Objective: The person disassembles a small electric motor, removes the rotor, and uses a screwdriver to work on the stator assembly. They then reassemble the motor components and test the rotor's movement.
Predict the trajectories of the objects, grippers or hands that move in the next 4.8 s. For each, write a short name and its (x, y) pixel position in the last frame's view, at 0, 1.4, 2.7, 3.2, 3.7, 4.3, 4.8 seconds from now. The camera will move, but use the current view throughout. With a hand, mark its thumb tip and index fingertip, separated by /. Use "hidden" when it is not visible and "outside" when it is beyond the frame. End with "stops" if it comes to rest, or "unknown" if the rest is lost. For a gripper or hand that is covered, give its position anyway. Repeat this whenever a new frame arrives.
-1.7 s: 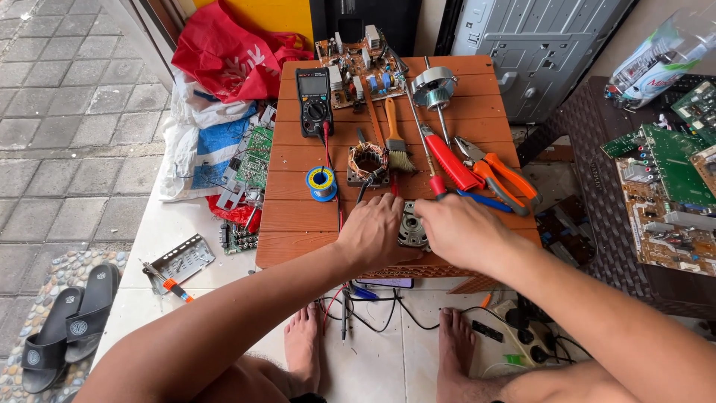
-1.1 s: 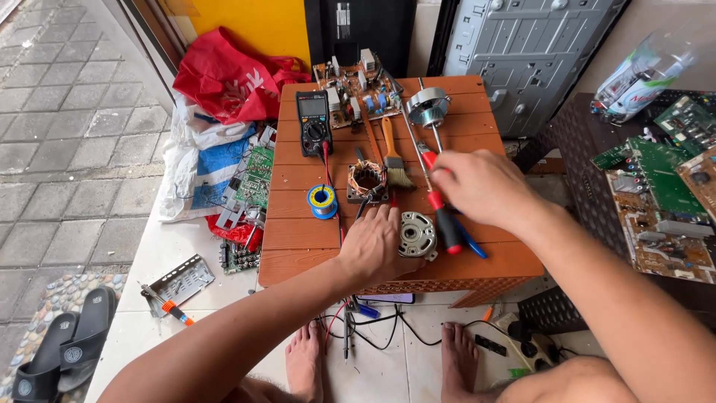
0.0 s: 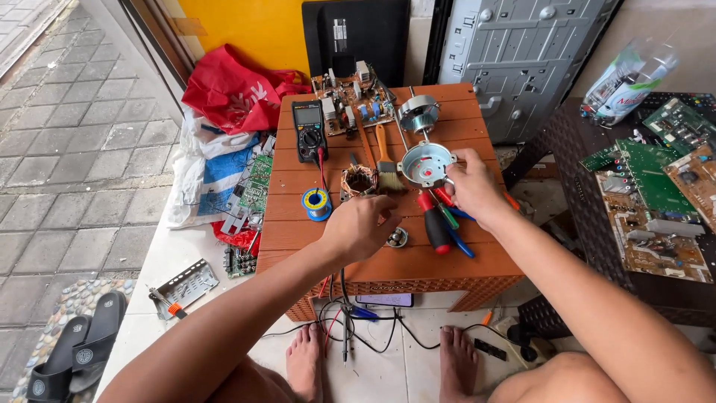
motor rotor with shaft and housing: (417, 113) (417, 113) (417, 113) (417, 113) (417, 113) (424, 114) (396, 18)
small black shaft spacer: hidden hidden hidden hidden (409, 81) (521, 109) (495, 44)
left hand: (399, 217)/(396, 210) (349, 170)/(346, 164) (243, 262)/(222, 259) (239, 259)/(222, 257) (239, 152)/(236, 142) (431, 139)/(414, 108) outside/(386, 16)
right hand: (449, 167)/(450, 158) (394, 247)/(400, 240) (418, 136)/(411, 131) (368, 140)/(364, 133) (414, 82)/(406, 76) (523, 106)/(519, 106) (507, 36)/(506, 32)

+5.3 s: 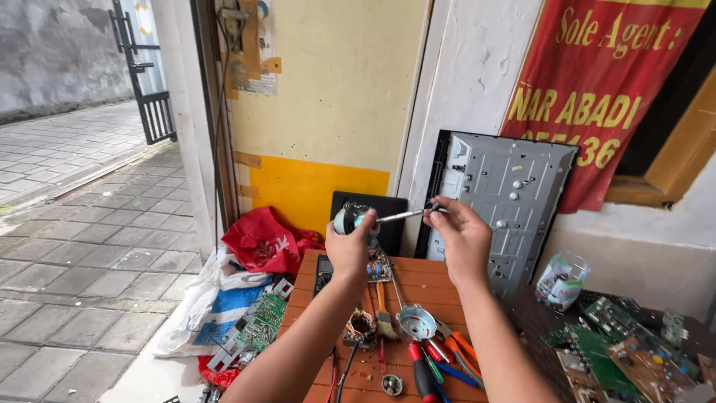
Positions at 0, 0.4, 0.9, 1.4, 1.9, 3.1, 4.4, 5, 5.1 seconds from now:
motor rotor with shaft and housing: (357, 221) (355, 224) (356, 225) (383, 223) (400, 218) (394, 215) (391, 216) (396, 223) (394, 225)
small black shaft spacer: (432, 208) (427, 212) (425, 218) (417, 225) hidden (417, 225) hidden (414, 228) (412, 229)
left hand: (378, 209)/(348, 219) (377, 215)/(347, 223) (378, 218)/(345, 223) (368, 213)/(370, 213) (402, 212)/(392, 191) (374, 194)/(380, 170) (368, 197)/(373, 174) (374, 207)/(390, 208) (371, 209)/(382, 219)
right hand: (433, 215)/(437, 201) (431, 216)/(431, 202) (427, 225)/(430, 209) (426, 227)/(425, 220) (428, 236)/(424, 229) (453, 238)/(459, 253) (454, 237)/(456, 237) (470, 231)/(466, 270) (484, 229)/(475, 263)

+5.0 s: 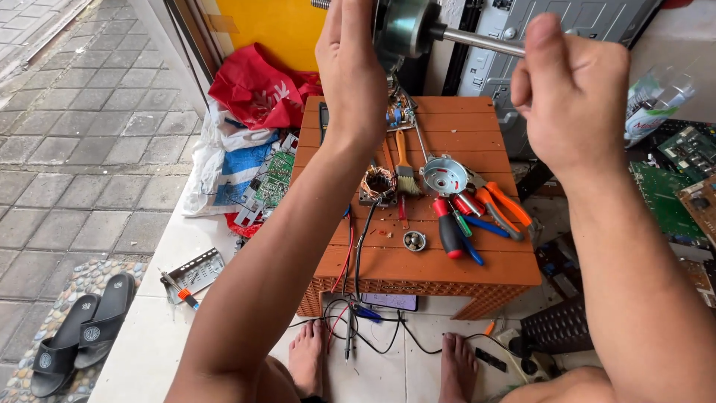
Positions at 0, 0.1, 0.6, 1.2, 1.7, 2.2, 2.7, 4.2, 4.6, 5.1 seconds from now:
motor rotor with shaft and housing: (403, 25) (401, 29) (344, 42) (346, 51) (352, 69) (400, 80) (375, 74) (360, 66) (371, 70) (376, 74)
small black shaft spacer: (436, 31) (432, 35) (360, 25) (361, 36) (368, 56) (416, 72) (389, 63) hidden hidden hidden
small metal bushing: hidden hidden hidden hidden (457, 152) (453, 154) (453, 154) (466, 70) (464, 56) (468, 64)
left hand: outside (358, 1)/(379, 20) (292, 29)/(326, 33) (296, 38)/(325, 45) (312, 46)/(331, 69) (377, 33)/(386, 61) (337, 39)/(355, 66) (332, 30)/(329, 42) (343, 33)/(344, 45) (350, 40)/(349, 51)
right hand: (542, 26)/(516, 103) (575, 15)/(534, 89) (429, 216)/(432, 225) (411, 220)/(421, 224) (458, 149)/(463, 150) (517, 82)/(498, 101) (454, 173)/(463, 183) (463, 78)/(466, 62) (463, 67)/(465, 47) (465, 80)/(466, 60)

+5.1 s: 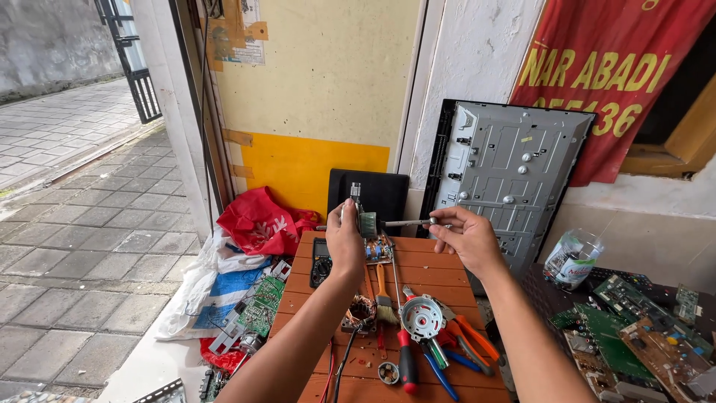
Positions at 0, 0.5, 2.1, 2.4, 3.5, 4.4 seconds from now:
motor rotor with shaft and housing: (365, 223) (384, 230) (372, 224) (366, 230) (368, 218) (370, 223)
orange-handled pliers: (467, 334) (467, 334) (467, 334) (467, 334) (476, 286) (545, 146)
small metal bushing: (433, 221) (405, 236) (390, 225) hidden hidden hidden
left hand: (348, 200)/(345, 205) (375, 203)/(369, 202) (354, 199)/(355, 199) (347, 205)/(358, 214) (339, 201)/(363, 207) (341, 207)/(361, 214)
right hand: (432, 231)/(432, 217) (402, 242)/(406, 234) (421, 208)/(429, 240) (430, 215)/(422, 240) (474, 294)/(476, 302) (514, 171)/(521, 172)

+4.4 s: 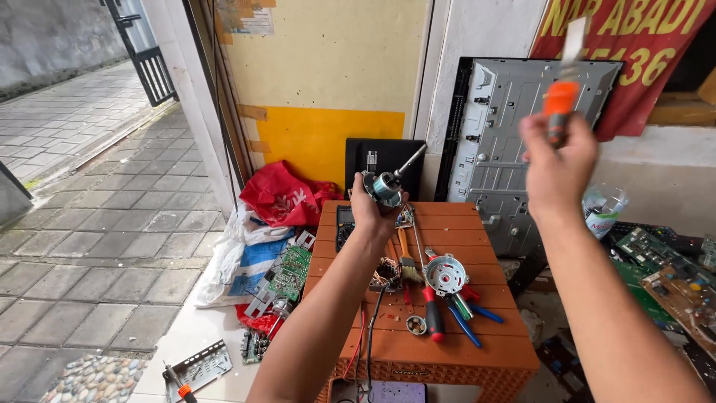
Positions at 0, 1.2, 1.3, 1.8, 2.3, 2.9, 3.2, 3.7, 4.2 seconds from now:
motor rotor with shaft and housing: (384, 188) (381, 187) (381, 187) (384, 191) (388, 223) (382, 235) stops
orange-handled pliers: (562, 95) (477, 254) (477, 257) (465, 267) (476, 272) stops
small metal bushing: hidden (402, 183) (401, 185) (405, 192) (410, 225) (407, 238) stops
left hand: (354, 173)/(374, 179) (356, 165)/(364, 176) (357, 165)/(364, 176) (362, 169)/(365, 173) (367, 192)/(369, 202) (370, 208)/(376, 199) (367, 208)/(375, 196) (367, 211)/(370, 198) (365, 208)/(368, 199)
right hand: (529, 125)/(536, 125) (471, 268)/(482, 267) (471, 272)/(483, 268) (467, 286)/(474, 275) (463, 215)/(446, 229) (441, 237)/(443, 260) (437, 234)/(439, 251) (443, 233)/(439, 251) (429, 240)/(430, 232)

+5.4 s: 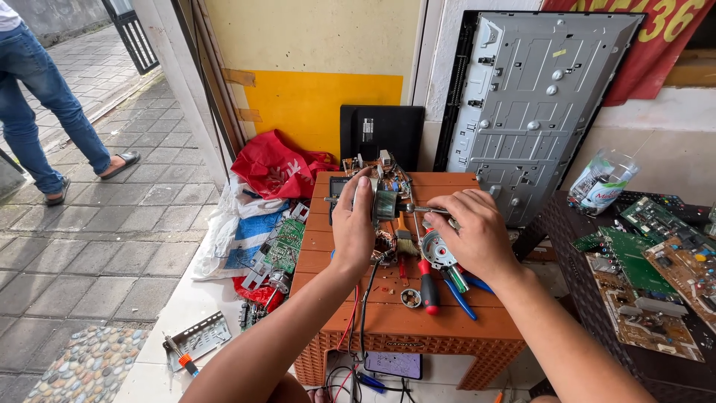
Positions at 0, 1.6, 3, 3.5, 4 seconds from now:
motor rotor with shaft and housing: (383, 204) (375, 195) (352, 202) (346, 197) (360, 207)
small metal bushing: (409, 208) hidden hidden hidden (384, 208)
left hand: (365, 177)/(370, 166) (352, 170)/(357, 174) (329, 182)/(334, 189) (320, 183)/(327, 189) (341, 181)/(345, 182)
right hand: (428, 214)/(429, 204) (314, 357)/(321, 374) (461, 247)/(466, 249) (449, 248)/(453, 236) (461, 221)/(441, 226)

